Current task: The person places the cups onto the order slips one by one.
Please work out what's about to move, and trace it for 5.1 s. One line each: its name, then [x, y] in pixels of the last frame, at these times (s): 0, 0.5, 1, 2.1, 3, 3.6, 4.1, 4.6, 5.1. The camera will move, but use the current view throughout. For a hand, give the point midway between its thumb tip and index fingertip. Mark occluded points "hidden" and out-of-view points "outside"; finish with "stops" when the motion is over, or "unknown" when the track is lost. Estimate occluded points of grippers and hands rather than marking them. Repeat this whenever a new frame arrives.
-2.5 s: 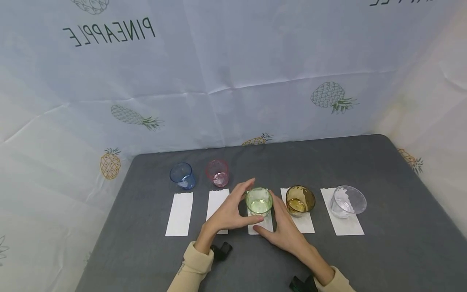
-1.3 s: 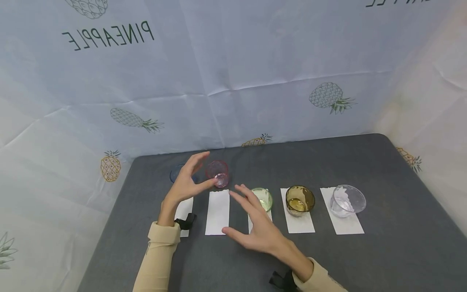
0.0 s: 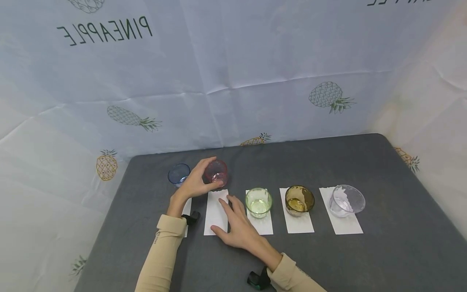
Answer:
pink translucent cup: [217, 174] [216, 173] [216, 172] [212, 189] [213, 203] stops
left hand: [218, 171] [217, 170] [218, 170] [213, 190] [215, 203] [216, 206] [214, 203] [196, 188] [176, 178]
right hand: [215, 215] [220, 216] [220, 216] [220, 216] [219, 216] [220, 216] [218, 213] [211, 208] [185, 220]

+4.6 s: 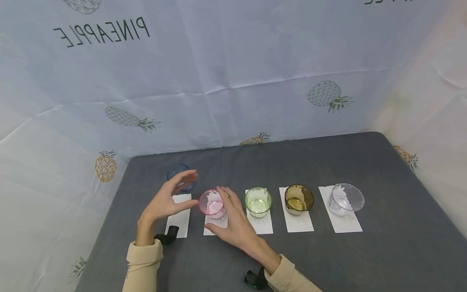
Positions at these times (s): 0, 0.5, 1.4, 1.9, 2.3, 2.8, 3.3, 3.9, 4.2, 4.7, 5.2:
blue translucent cup: [180, 176] [180, 176] [180, 176] [180, 176] [180, 178] [180, 178] [177, 179] [174, 188] [172, 196] [170, 203] [170, 207]
left hand: [195, 188] [175, 179] [173, 175] [174, 174] [178, 175] [177, 175] [174, 177] [172, 187] [169, 195] [168, 204] [169, 208]
right hand: [210, 209] [184, 220] [165, 230] [173, 227] [179, 225] stops

